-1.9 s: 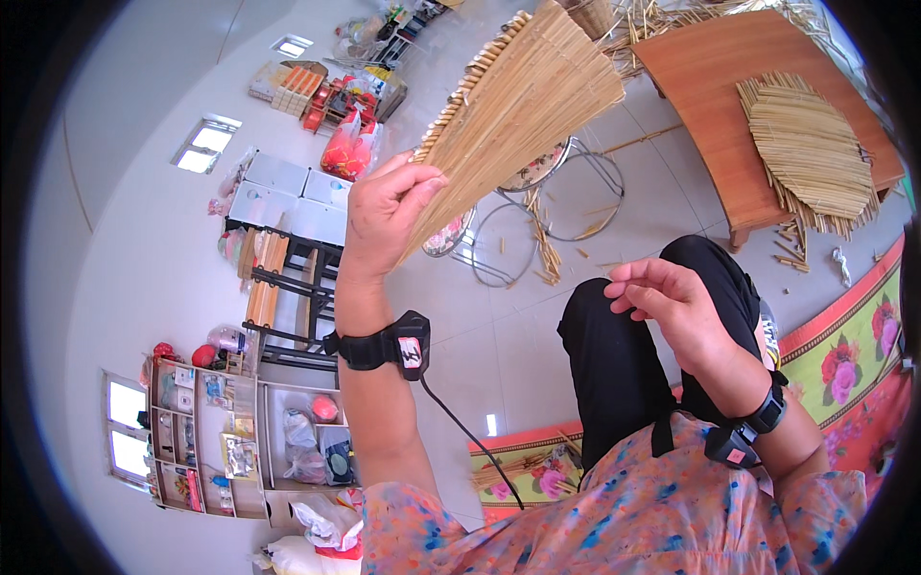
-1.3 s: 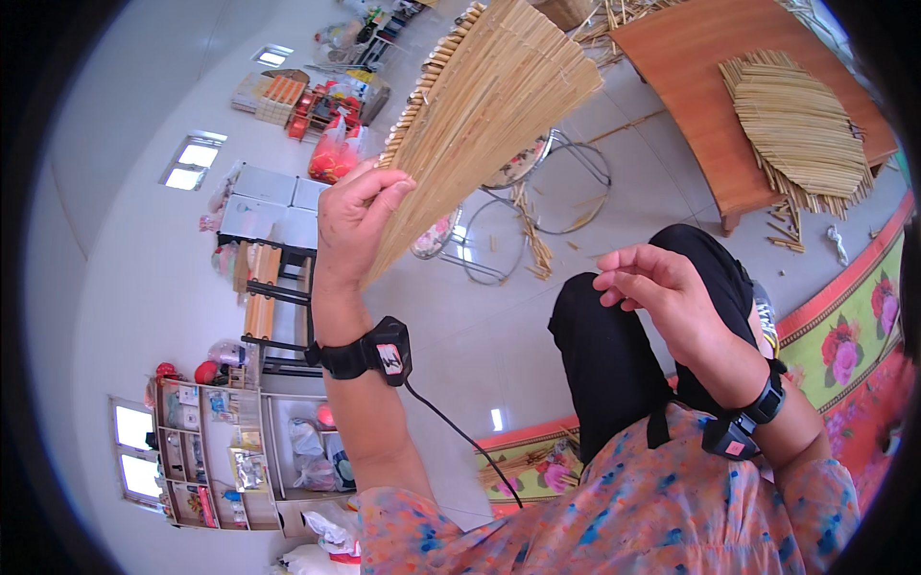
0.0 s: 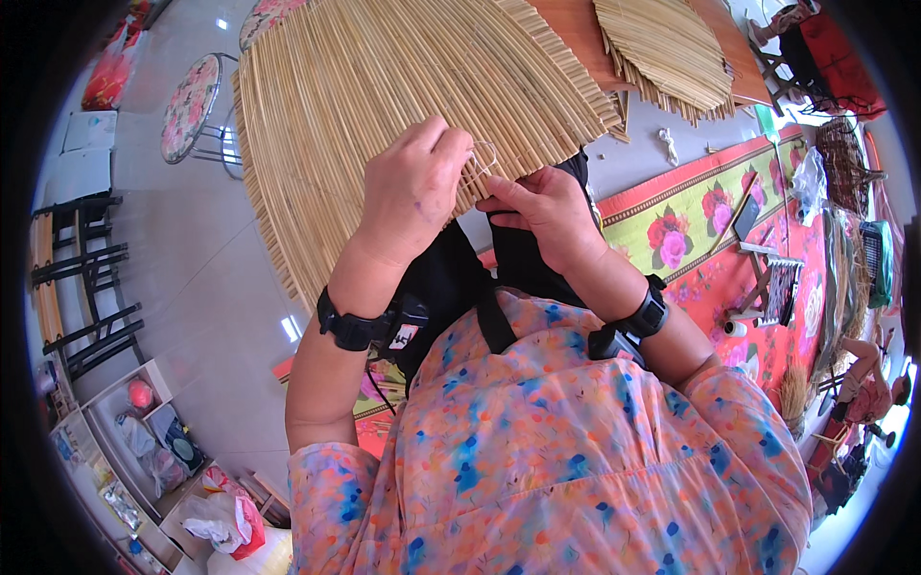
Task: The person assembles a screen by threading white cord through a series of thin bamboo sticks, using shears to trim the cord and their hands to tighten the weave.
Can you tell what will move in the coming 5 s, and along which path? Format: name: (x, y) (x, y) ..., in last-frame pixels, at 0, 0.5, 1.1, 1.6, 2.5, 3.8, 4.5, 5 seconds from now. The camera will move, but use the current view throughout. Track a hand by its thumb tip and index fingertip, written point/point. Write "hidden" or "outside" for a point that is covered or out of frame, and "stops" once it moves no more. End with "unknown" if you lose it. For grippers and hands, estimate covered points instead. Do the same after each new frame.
bamboo stick panel: (403, 108) (404, 108) (403, 112) (403, 112) (651, 15) (437, 94) (432, 88) (445, 80)
white cord with needle: (481, 161) (460, 174) (485, 153) (487, 153) hidden (460, 6) (360, 134) (431, 27)
left hand: (462, 152)/(461, 143) (383, 143)/(386, 116) (475, 157)/(467, 158) (478, 162)/(482, 167) (893, 294)/(875, 284) (422, 12)/(444, 5) (293, 108)/(300, 98) (391, 66)/(389, 41)
right hand: (487, 176)/(490, 185) (488, 178)/(489, 188) (489, 179)/(490, 188) (524, 156)/(505, 156) unknown

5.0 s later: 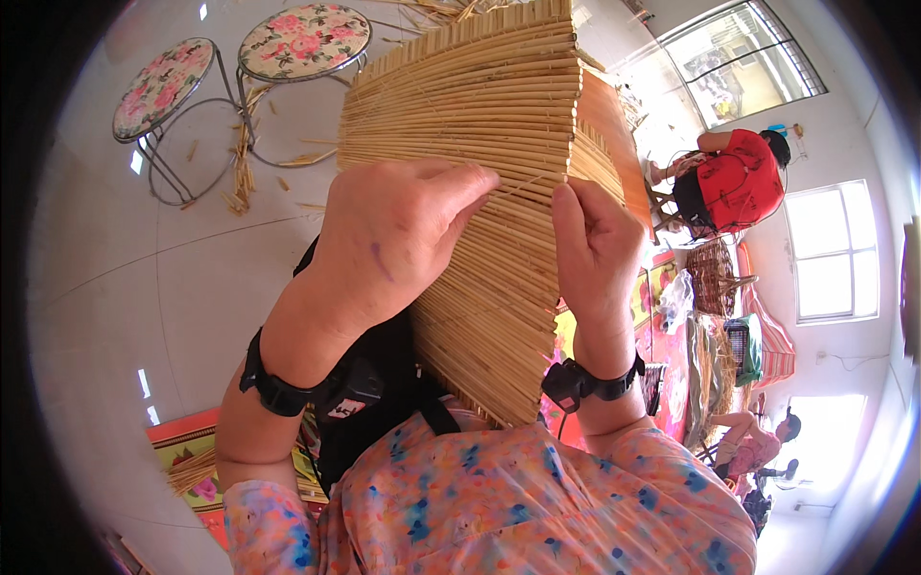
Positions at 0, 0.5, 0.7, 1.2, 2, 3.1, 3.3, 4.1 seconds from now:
bamboo stick panel: (482, 216) (484, 218) (483, 217) (484, 218) (470, 168) (490, 153) stops
white cord with needle: (521, 185) (520, 188) (520, 188) (512, 188) (497, 189) (386, 224) (366, 222) (409, 189)
right hand: (559, 187)/(553, 187) (556, 188)/(552, 191) (556, 189)/(552, 192) (554, 190)/(551, 192) (533, 201)/(530, 190) (479, 247)/(492, 208) stops

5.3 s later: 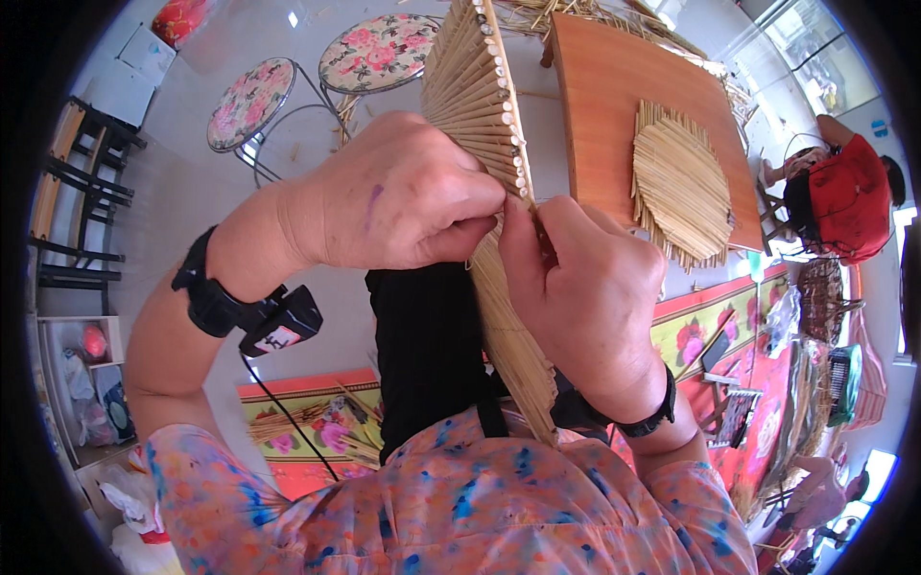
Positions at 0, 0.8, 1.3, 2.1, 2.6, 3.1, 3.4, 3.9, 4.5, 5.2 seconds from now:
bamboo stick panel: (484, 241) (495, 219) (438, 187) (497, 214) (506, 228) (507, 227) (509, 227) (508, 226) (508, 231) (507, 206)
white cord with needle: hidden (503, 207) (521, 201) (546, 192) (534, 192) (516, 202) (514, 202) (517, 201) (518, 202) (481, 239)
left hand: (460, 223)/(440, 210) (430, 213)/(435, 210) (485, 269)/(481, 249) (525, 199)/(521, 191) (495, 203)/(498, 200) (467, 219)/(467, 207) (465, 217)/(473, 202) (466, 218)/(476, 205) (464, 223)/(473, 209) (461, 206)/(479, 194)
right hand: (509, 208)/(550, 247) (560, 202)/(582, 182) (509, 280)/(511, 258) (561, 201)/(574, 181) (571, 197)/(582, 183) (570, 205)/(580, 190) (574, 200)/(579, 190) (575, 200)/(580, 193) (573, 202)/(580, 196) (567, 234)/(566, 198)

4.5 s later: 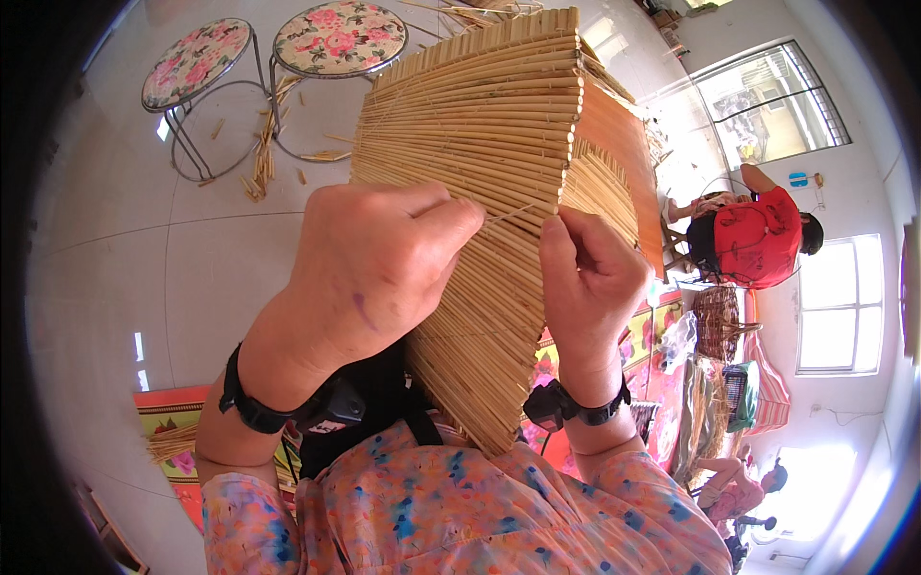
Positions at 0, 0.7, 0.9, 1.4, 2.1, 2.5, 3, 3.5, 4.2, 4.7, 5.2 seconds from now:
bamboo stick panel: (478, 241) (482, 217) (485, 217) (506, 199) (524, 181) (531, 188) (530, 186) (531, 181) (529, 184) (474, 208) (363, 202)
white cord with needle: (508, 214) (463, 245) (453, 260) (451, 268) (437, 261) (439, 262) (418, 258) (457, 252) (538, 199) (503, 213) hidden
left hand: (445, 227)/(463, 214) (446, 209)/(470, 201) (436, 213)/(457, 205) (433, 206)/(452, 195) (433, 206)/(449, 189) (440, 203)/(455, 192) (425, 205)/(431, 193) (464, 202)/(467, 198) (517, 105)/(479, 54) (472, 78)/(454, 47) (112, 406)/(81, 324)
right hand: (548, 222)/(553, 217) (532, 251)/(537, 217) (521, 248)/(529, 217) (506, 252)/(522, 220) (502, 256)/(527, 218) (510, 256)/(530, 224) (508, 257)/(532, 220) (507, 254)/(534, 217) (512, 272)/(516, 225) (448, 343)/(489, 261) (331, 442)/(268, 438)

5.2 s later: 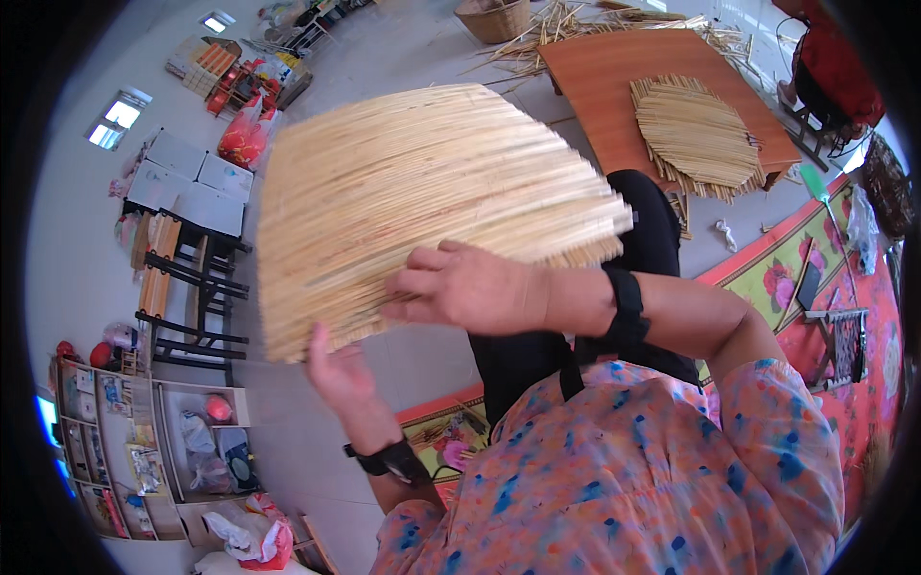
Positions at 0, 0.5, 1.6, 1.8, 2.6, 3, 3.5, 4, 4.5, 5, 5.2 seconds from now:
bamboo stick panel: (424, 194) (462, 219) (509, 229) (501, 232) (511, 229) (490, 233) (495, 225) (498, 218) stops
white cord with needle: hidden hidden hidden hidden hidden hidden hidden hidden hidden (516, 281) (505, 263)
pliers with yellow-green handles: hidden hidden (461, 422) (461, 422) (476, 426) (471, 427) (445, 305) (515, 269) (520, 266) (499, 250) (485, 217)
left hand: (317, 324)/(304, 302) (440, 318)/(441, 305) (412, 355)/(424, 349) (456, 407)/(455, 410) (522, 439)/(513, 445) (476, 442)/(482, 441) (441, 392)/(439, 373) (489, 371)/(484, 355) (494, 366)/(490, 344) (476, 357)/(475, 346) (454, 349)/(466, 314)
right hand: (433, 316)/(392, 308) (528, 272)/(502, 263) (557, 251)/(558, 252) (556, 245)/(557, 244) (568, 243)/(568, 243) (545, 256)/(544, 262) (535, 262)/(538, 270) stops

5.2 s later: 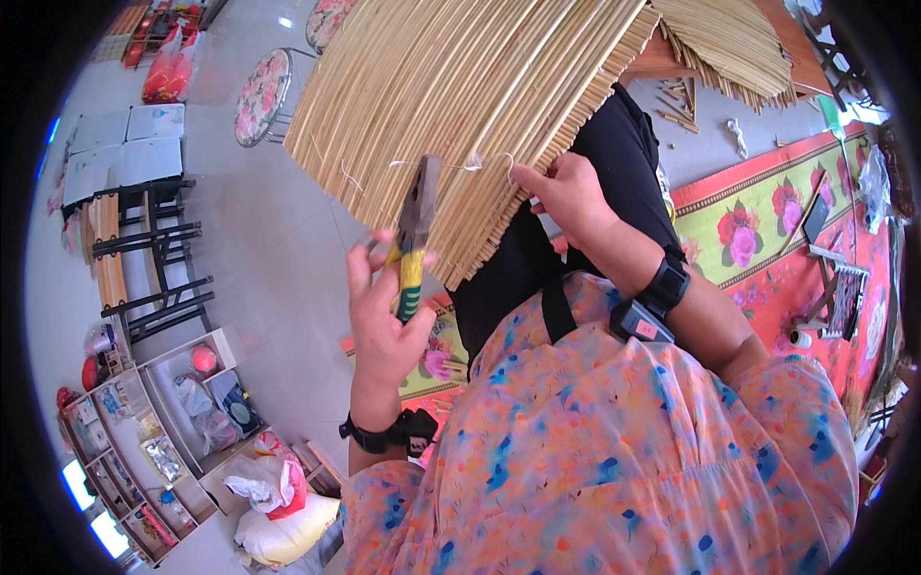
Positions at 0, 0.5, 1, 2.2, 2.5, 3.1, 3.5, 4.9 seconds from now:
bamboo stick panel: (460, 103) (464, 143) (445, 133) (454, 123) (451, 115) (465, 120) (459, 119) (461, 113)
white cord with needle: (472, 164) (490, 154) (490, 154) (491, 163) (487, 159) (432, 116) (420, 126) (434, 149)
pliers with yellow-green handles: (412, 241) (391, 312) (466, 333) hidden hidden hidden hidden (441, 329)
left hand: (415, 302)/(424, 256) (417, 334)/(411, 318) (487, 351)/(472, 344) (506, 231)/(506, 198) (495, 194)/(500, 182) (390, 111)/(391, 86) (499, 190)/(495, 175) (399, 169)/(392, 170)
right hand: (510, 162)/(518, 172) (523, 152)/(532, 160) (523, 158)/(527, 167) (514, 171)/(523, 185) (509, 170)/(521, 187) (515, 175)/(531, 194) (516, 177)/(526, 191) (522, 173)/(529, 182)

